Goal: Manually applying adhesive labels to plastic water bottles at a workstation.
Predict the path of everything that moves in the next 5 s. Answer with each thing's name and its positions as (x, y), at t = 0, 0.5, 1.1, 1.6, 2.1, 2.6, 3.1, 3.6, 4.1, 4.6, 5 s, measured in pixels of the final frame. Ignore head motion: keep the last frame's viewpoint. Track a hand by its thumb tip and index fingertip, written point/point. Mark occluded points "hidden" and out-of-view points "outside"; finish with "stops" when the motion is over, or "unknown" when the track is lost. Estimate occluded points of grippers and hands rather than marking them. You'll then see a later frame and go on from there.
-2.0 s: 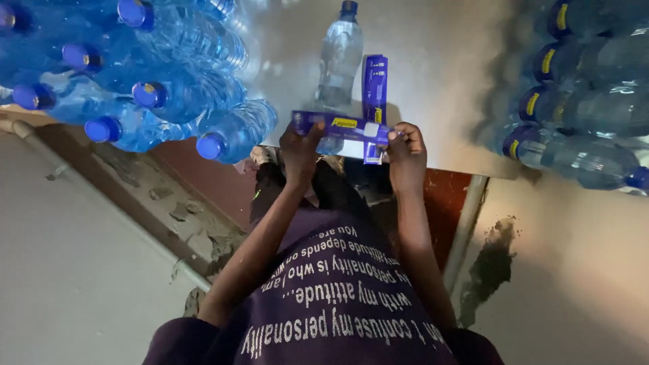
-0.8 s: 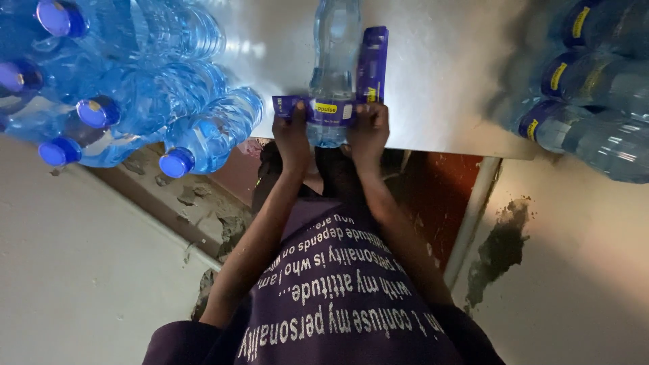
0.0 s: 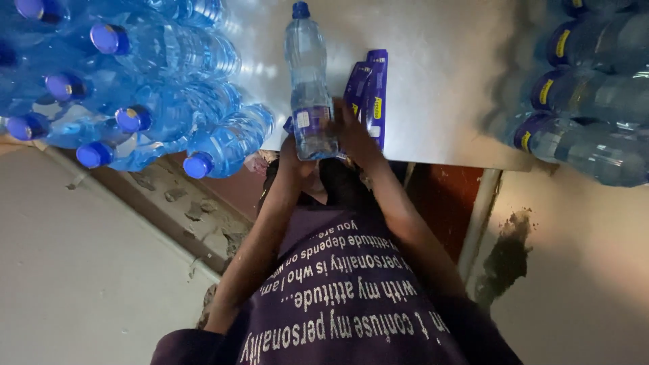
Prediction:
clear water bottle with blue cap: (309, 83) (321, 93) (434, 163) (450, 226) outside outside stops
purple label with yellow logo: (310, 120) (324, 128) (372, 186) (388, 217) outside outside stops
purple label with yellow logo: (356, 93) (356, 93) (356, 93) (356, 93) (356, 93) (356, 93) (368, 113) (396, 113) (402, 119) (411, 158) (371, 311)
purple label with yellow logo: (376, 101) (376, 101) (376, 101) (376, 101) (376, 101) (376, 101) (367, 110) (391, 99) (385, 93) (385, 131) (369, 313)
left hand: (300, 115)/(303, 117) (310, 123)/(306, 128) (349, 166)/(326, 126) (406, 182)/(399, 142) (275, 206)/(256, 176) (342, 122)/(321, 102) (388, 99)/(370, 83) (392, 99)/(399, 93) (372, 109)/(364, 82) (378, 94)/(391, 85) (392, 150)/(394, 143)
right hand: (316, 113)/(326, 95) (305, 80)/(320, 58) (396, 113)/(415, 79) (405, 147)/(433, 100) outside outside (359, 131)/(367, 116) (393, 107)/(406, 102) (406, 114)/(404, 117) (403, 138)/(396, 136) (430, 164)/(419, 139)

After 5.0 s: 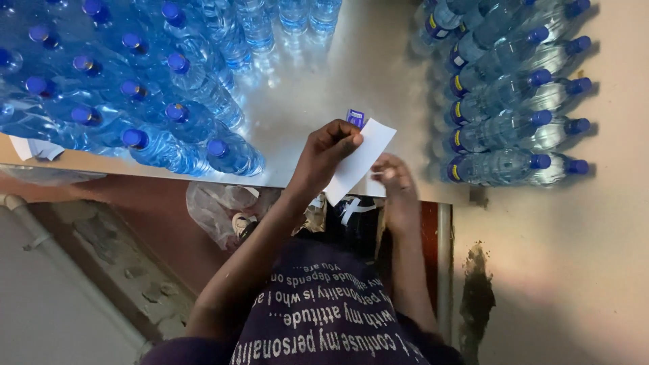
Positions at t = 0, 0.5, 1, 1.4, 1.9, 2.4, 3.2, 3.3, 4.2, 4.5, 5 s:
clear water bottle with blue cap: hidden hidden hidden hidden hidden hidden hidden hidden hidden (257, 16) (269, 28)
purple label with yellow logo: (359, 161) (331, 215) (346, 197) (328, 161) (301, 170) (278, 153) (289, 187) (284, 198) (454, 94) (384, 103) (402, 123)
white backing paper strip: hidden hidden hidden hidden (341, 168) (325, 166) (302, 213) hidden hidden hidden hidden
left hand: (360, 139)/(362, 141) (363, 156)/(363, 145) (363, 168)/(366, 168) (358, 166)/(359, 158) (281, 134)/(283, 136) (279, 142)/(279, 145) (303, 152)/(308, 144) (321, 170)/(311, 150) (316, 187)/(304, 158) (281, 32)/(243, 20) (288, 37)/(250, 27)
right hand: (389, 170)/(379, 156) (371, 162)/(368, 165) (380, 154)/(376, 158) (343, 171)/(374, 131) (361, 155)/(360, 151) (341, 164)/(349, 150) (317, 156)/(317, 148) (311, 163)/(317, 152) (467, 168)/(470, 155) (435, 185)/(415, 182) (433, 188)/(440, 186)

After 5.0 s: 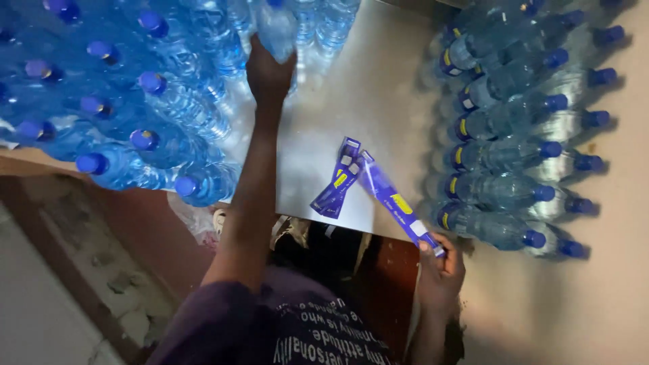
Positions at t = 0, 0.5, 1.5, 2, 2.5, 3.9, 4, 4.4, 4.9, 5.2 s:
clear water bottle with blue cap: (276, 35) (300, 153) (303, 154) (303, 154) (302, 154) (310, 161) (327, 162) (383, 186) (389, 182) (463, 93)
purple label with yellow logo: (401, 205) (317, 214) (296, 192) (298, 181) (295, 185) (306, 192) (317, 199) (337, 222) (353, 212) (425, 112)
left hand: (295, 49)/(255, 32) (312, 160)/(285, 150) (274, 187)/(274, 191) (275, 179)/(278, 187) (274, 180)/(272, 179) (277, 184)/(280, 191) (290, 185)/(287, 184) (324, 236)/(309, 192) (306, 223)/(305, 174) (224, 243)/(214, 216)
right hand: (423, 244)/(432, 240) (366, 218)/(357, 215) (330, 196)/(328, 195) (326, 182)/(323, 183) (316, 182)/(313, 181) (292, 154)/(293, 154) (321, 158)/(307, 158) (354, 194)/(343, 163) (360, 179)/(380, 166) (442, 89)/(485, 97)

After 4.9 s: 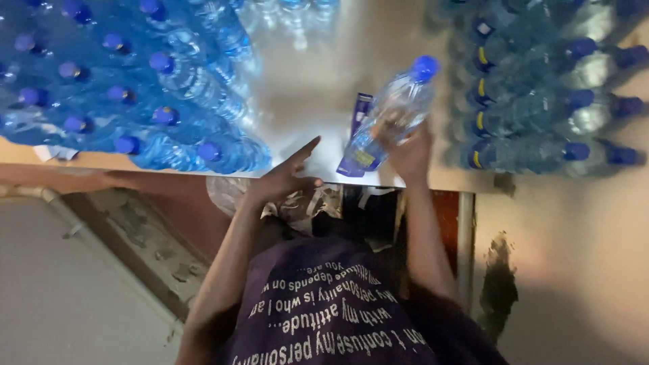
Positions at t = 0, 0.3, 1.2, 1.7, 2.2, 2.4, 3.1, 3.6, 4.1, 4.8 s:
clear water bottle with blue cap: (393, 114) (471, 16) outside stops
purple label with yellow logo: (365, 155) (434, 49) (456, 24) stops
purple label with yellow logo: (357, 134) (357, 134) (356, 140) (352, 169) (398, 250) (405, 260) (459, 360) (327, 212) (248, 212) (275, 265)
white backing paper strip: hidden hidden hidden hidden hidden hidden hidden (377, 167) (321, 198) hidden
left hand: (326, 182)/(319, 136) (257, 216)/(244, 194) (274, 197)/(265, 184) (345, 147)/(350, 137) (393, 178)/(393, 157) (401, 182)/(393, 166) (412, 211)/(415, 213) (299, 137)/(306, 141) (271, 137)/(266, 124) (330, 165)/(318, 154)
right hand: (373, 131)/(393, 113) (452, 23)/(502, 19) (376, 112)/(378, 113) (380, 141)/(378, 140) (422, 161)/(413, 162) (427, 177)/(427, 162) (429, 191)/(430, 187) (387, 168)/(399, 160) (327, 197)/(324, 181) (333, 164)/(331, 161)

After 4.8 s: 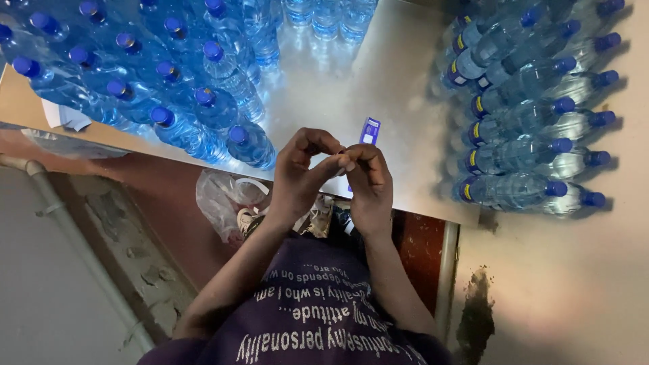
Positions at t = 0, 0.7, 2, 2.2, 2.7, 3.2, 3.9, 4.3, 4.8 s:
clear water bottle with blue cap: (324, 15) (324, 15) (341, 85) (343, 90) (336, 133) (331, 135) (331, 135) (325, 139) (322, 137)
purple label with yellow logo: (343, 157) (485, 169) (462, 167) (406, 175) (326, 164) (314, 172) (316, 166) (313, 169) (311, 161)
left hand: (344, 157)/(334, 146) (288, 187)/(282, 187) unknown
right hand: (346, 158)/(343, 156) (549, 169)/(542, 159) (477, 211)/(493, 205) (445, 198)/(449, 194) (358, 171)/(358, 164) (346, 172)/(345, 170) (353, 161)/(346, 170) (339, 168)/(334, 170) (337, 157)/(323, 156)

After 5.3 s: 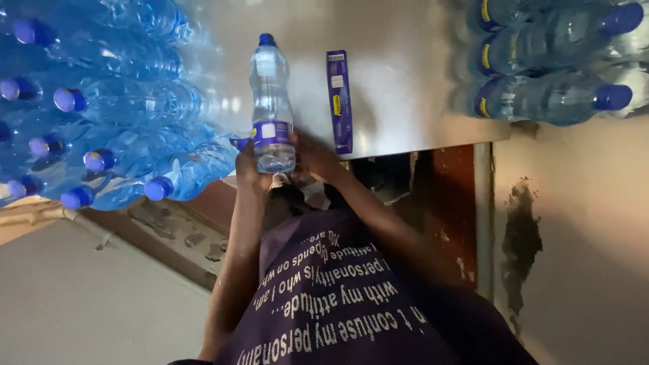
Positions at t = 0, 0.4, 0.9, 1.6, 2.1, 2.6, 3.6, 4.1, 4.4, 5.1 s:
clear water bottle with blue cap: (271, 103) (265, 104) (295, 108) (375, 153) (407, 105) outside outside stops
purple label with yellow logo: (270, 133) (263, 141) (264, 189) outside (373, 151) outside (425, 30) stops
purple label with yellow logo: (340, 102) (340, 102) (340, 102) (340, 102) (340, 102) (340, 102) (356, 93) (347, 173) (334, 193) (329, 191)
left hand: (260, 134)/(265, 131) (256, 138)/(259, 133) (278, 131)/(272, 132) (351, 177)/(303, 120) (318, 174)/(273, 120) (247, 181)/(239, 157) (263, 169)/(267, 152) (327, 144)/(333, 140) (326, 165)/(319, 141) (337, 186)/(324, 172)
right hand: (289, 129)/(283, 129) (286, 100)/(281, 117) (296, 95)/(295, 90) (351, 118)/(358, 66) (371, 66)/(413, 37) outside (361, 85)/(356, 81) (331, 161)/(323, 149) (360, 168)/(352, 156) (341, 170)/(346, 176)

